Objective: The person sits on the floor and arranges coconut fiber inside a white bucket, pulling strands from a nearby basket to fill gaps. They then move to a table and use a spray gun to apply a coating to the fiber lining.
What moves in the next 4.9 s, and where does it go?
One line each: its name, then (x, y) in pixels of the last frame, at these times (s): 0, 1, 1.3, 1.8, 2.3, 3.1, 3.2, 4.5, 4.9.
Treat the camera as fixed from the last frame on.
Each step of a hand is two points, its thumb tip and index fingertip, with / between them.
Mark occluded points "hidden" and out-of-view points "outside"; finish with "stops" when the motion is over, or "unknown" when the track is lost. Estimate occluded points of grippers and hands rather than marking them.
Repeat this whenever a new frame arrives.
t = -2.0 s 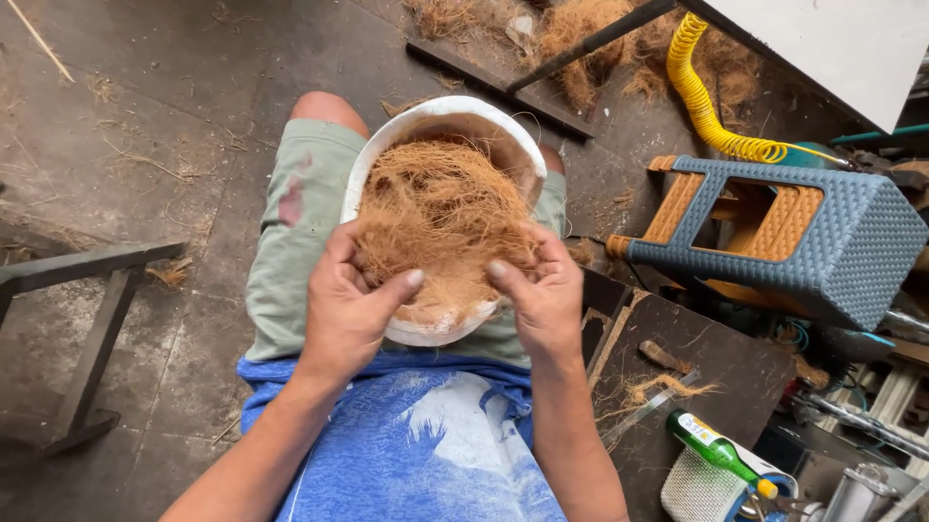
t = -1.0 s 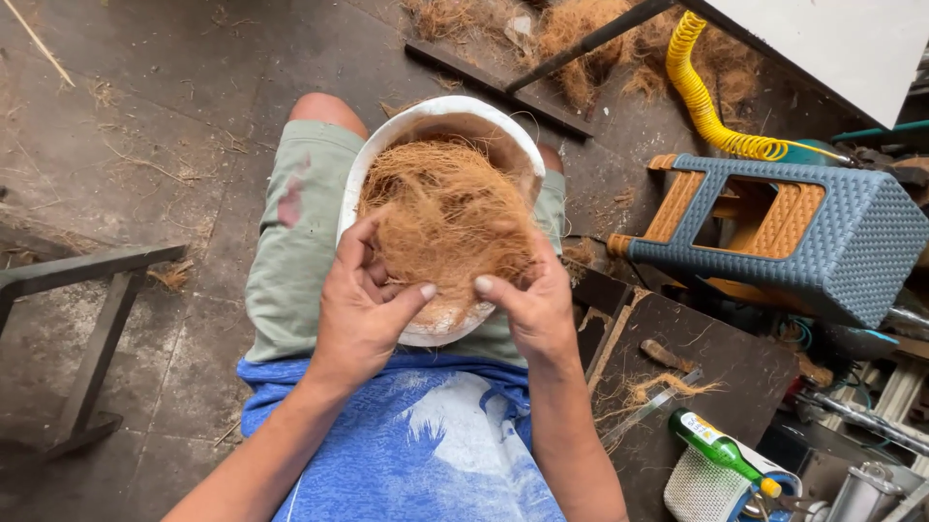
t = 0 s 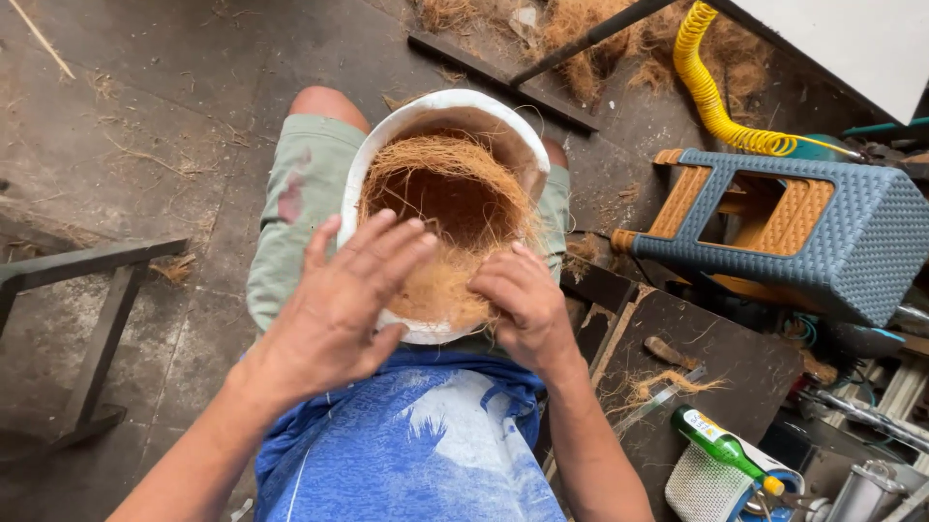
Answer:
large clump of coconut fiber: (443, 286) (436, 275) (429, 272) (417, 274) (437, 275) stops
small tuft of coconut fiber: hidden hidden hidden hidden (360, 273) (114, 191) (72, 177) (350, 39) (350, 39)
left hand: (397, 328)/(430, 240) (391, 294)/(402, 286) (371, 294)/(379, 279) (369, 284)/(374, 285) (347, 280)/(357, 280) unknown
right hand: (487, 289)/(471, 287) (439, 319)/(400, 278) (444, 326)/(395, 287) (412, 332)/(399, 264) (372, 332)/(370, 267) (376, 336)/(374, 275) stops

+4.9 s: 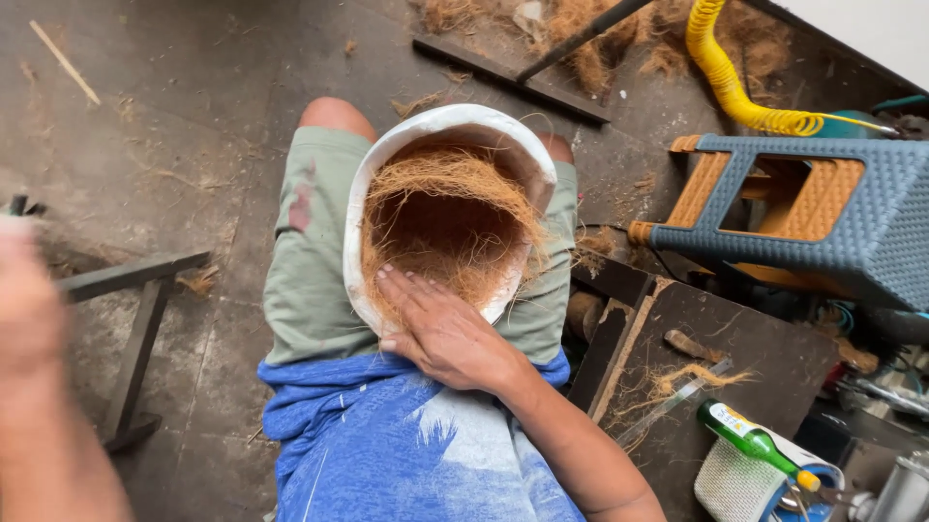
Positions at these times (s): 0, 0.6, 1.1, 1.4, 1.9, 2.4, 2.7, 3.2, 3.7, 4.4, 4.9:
large clump of coconut fiber: (450, 276) (445, 286) (435, 285) (432, 279) (435, 284) (449, 285) (459, 288) (443, 258) (435, 279) (441, 252) (433, 289)
wisp of long coconut fiber strands: hidden hidden hidden hidden hidden hidden (501, 282) (489, 286) (555, 298) (621, 295) (565, 331)
left hand: (34, 246)/(17, 224) (405, 321)/(422, 306) (405, 335)/(405, 333) (415, 344)/(419, 333) (427, 342)/(422, 329) (454, 322)/(445, 300) (453, 324)/(443, 305) (491, 332)/(480, 272) (466, 331)/(471, 297) (497, 325)/(487, 268) (553, 339)/(548, 341)
right hand: (381, 344)/(379, 276) (474, 316)/(466, 305) (453, 300)/(449, 304) (447, 306)/(436, 310) (458, 298)/(455, 298) (470, 299)/(469, 297) (509, 286)/(507, 281) (495, 299)/(498, 295) (650, 268)/(652, 271) (723, 293)/(726, 294) (616, 312)/(608, 306)

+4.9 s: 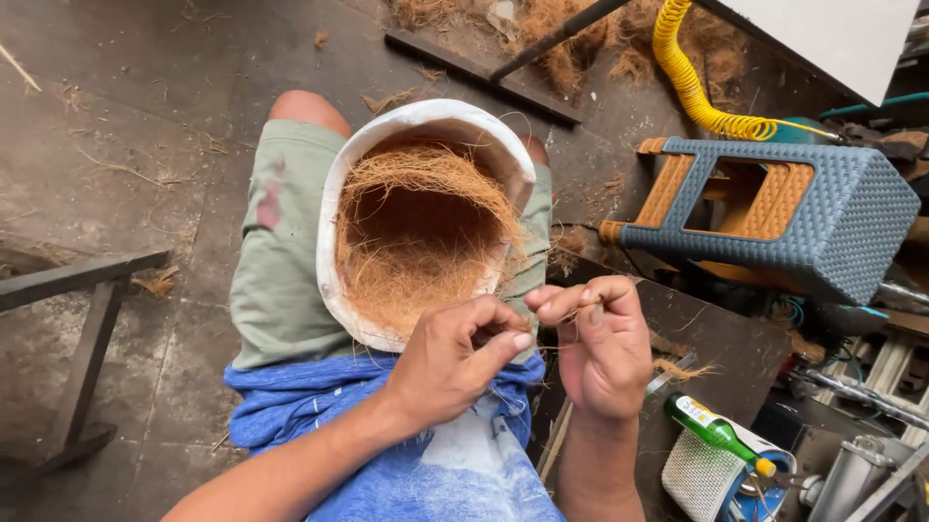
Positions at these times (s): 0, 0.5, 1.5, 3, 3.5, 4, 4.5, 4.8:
large clump of coconut fiber: (406, 287) (406, 287) (437, 295) (399, 278) (408, 281) (394, 301) (403, 312) (401, 316)
wisp of long coconut fiber strands: (540, 328) (545, 373) hidden hidden hidden hidden hidden hidden
left hand: (528, 337)/(524, 338) (541, 396)/(525, 385) (408, 292)/(422, 254) (482, 366)/(456, 276) (465, 373)/(466, 298) (362, 285)/(359, 272) (365, 307)/(359, 298) (362, 308)/(362, 295)
right hand: (590, 308)/(582, 302) (622, 293)/(614, 293) (497, 285)/(465, 257) (525, 305)/(527, 289) (500, 280)/(491, 270) (413, 322)/(404, 313) (389, 267)/(384, 257) (376, 279)/(372, 263)

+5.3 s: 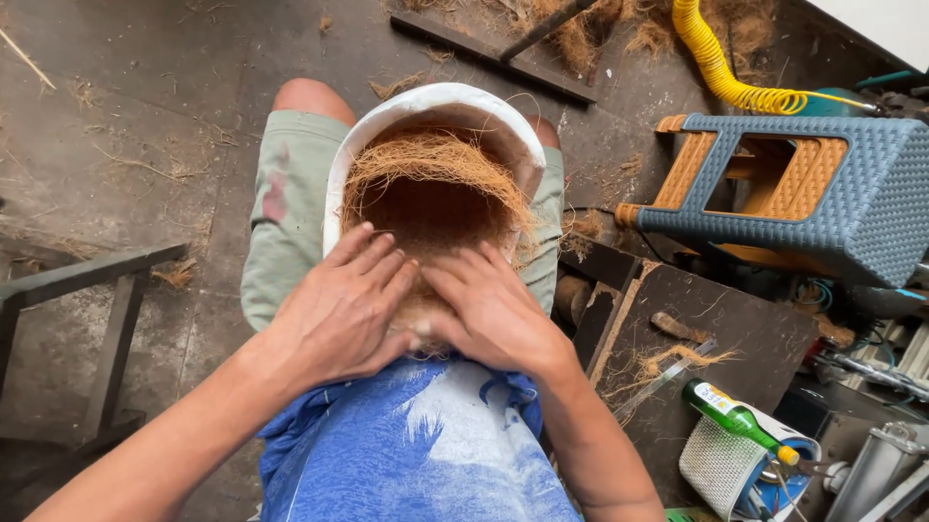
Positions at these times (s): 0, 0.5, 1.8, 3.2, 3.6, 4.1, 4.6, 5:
white helmet-shaped bucket: (433, 212) (435, 214) (436, 218) (503, 139) (519, 180) (535, 202) (555, 211) (552, 212)
large clump of coconut fiber: (420, 302) (428, 288) (422, 296) (584, 280) (584, 280) (584, 280) (570, 315) (579, 288)
left hand: (409, 339)/(414, 268) (412, 324)/(394, 321) (430, 350)/(406, 285) (384, 258)/(337, 182) (450, 300)/(420, 218) (521, 321)/(514, 226) (536, 341)/(550, 258) (469, 332)/(475, 250)
right hand: (424, 326)/(421, 274) (446, 319)/(447, 318) (435, 332)/(438, 291) (561, 249)/(588, 206) (587, 256)/(593, 221) (595, 267)/(596, 236) (548, 256)/(531, 245) (492, 335)/(460, 298)

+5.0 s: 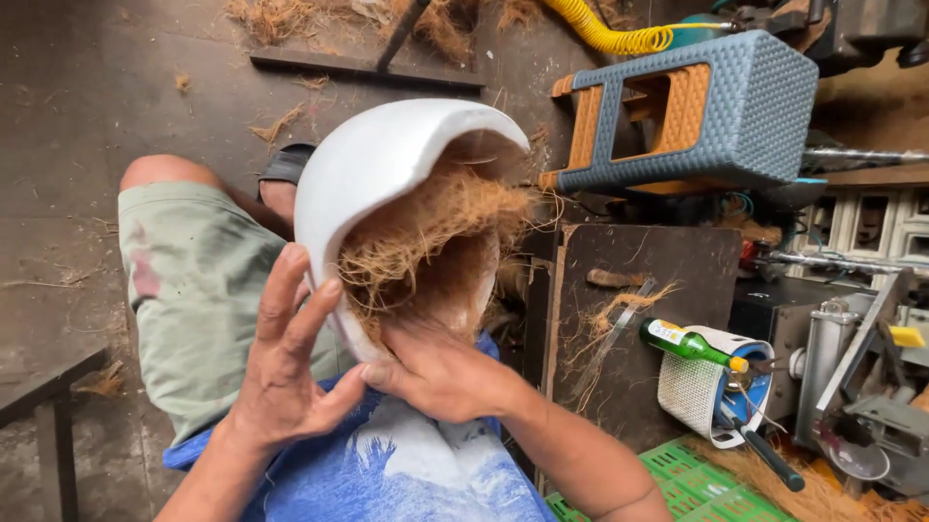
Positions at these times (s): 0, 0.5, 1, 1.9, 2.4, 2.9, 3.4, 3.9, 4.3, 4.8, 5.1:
white helmet-shaped bucket: (406, 225) (388, 235) (383, 236) (397, 235) (390, 231) (402, 240) (362, 236) (329, 278) (321, 274) (331, 289) (331, 286)
large clump of coconut fiber: (436, 297) (392, 312) (374, 313) (415, 308) (368, 311) (353, 335) (353, 335) (353, 335) (337, 333) (333, 367) (334, 370)
left hand: (365, 366)/(332, 288) (330, 364)/(283, 287) (325, 363)/(283, 286) (334, 354)/(296, 277) (366, 343)/(286, 268) (354, 335)/(279, 269) (313, 339)/(217, 234) (262, 376)/(193, 270) (352, 368)/(340, 321) (368, 426)/(320, 352) (352, 449)/(326, 353)
right hand: (367, 369)/(351, 333) (369, 367)/(365, 320) (376, 330)/(372, 337) (394, 375)/(341, 326) (405, 398)/(386, 319) (475, 340)/(470, 317) (457, 298)/(458, 261) (427, 318)/(425, 291) (330, 380)/(340, 338) (344, 436)/(352, 348) (384, 429)/(353, 360)

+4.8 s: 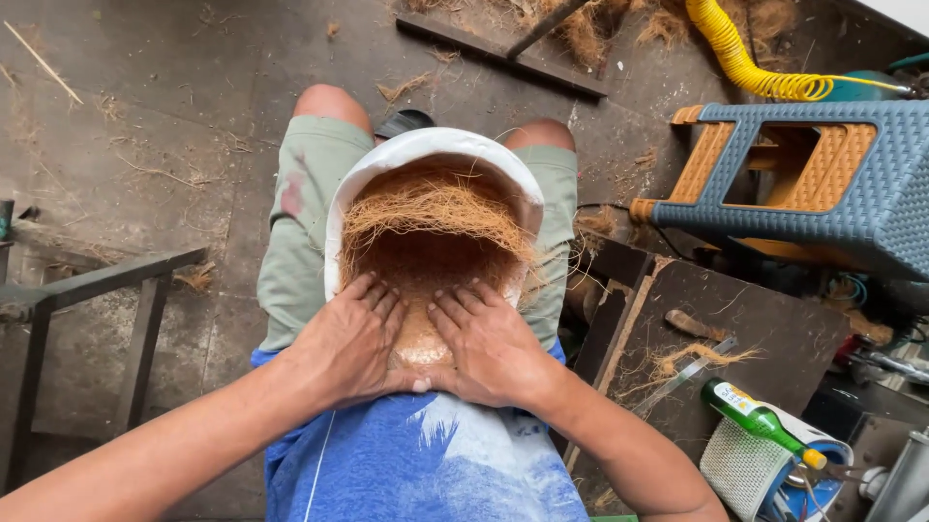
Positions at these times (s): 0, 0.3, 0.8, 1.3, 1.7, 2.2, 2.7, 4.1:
white helmet-shaped bucket: (433, 249) (433, 247) (432, 234) (448, 208) (460, 75) outside hidden outside
large clump of coconut fiber: (418, 322) (419, 325) (433, 301) stops
left hand: (434, 387)/(402, 305) (412, 404)/(409, 308) (406, 341)/(401, 272) (358, 270)/(322, 203) (327, 180)/(278, 95) outside unknown
right hand: (411, 389)/(432, 311) (445, 396)/(432, 321) (536, 320)/(529, 301) (566, 254)/(534, 212) (692, 86)/(587, 22) outside unknown

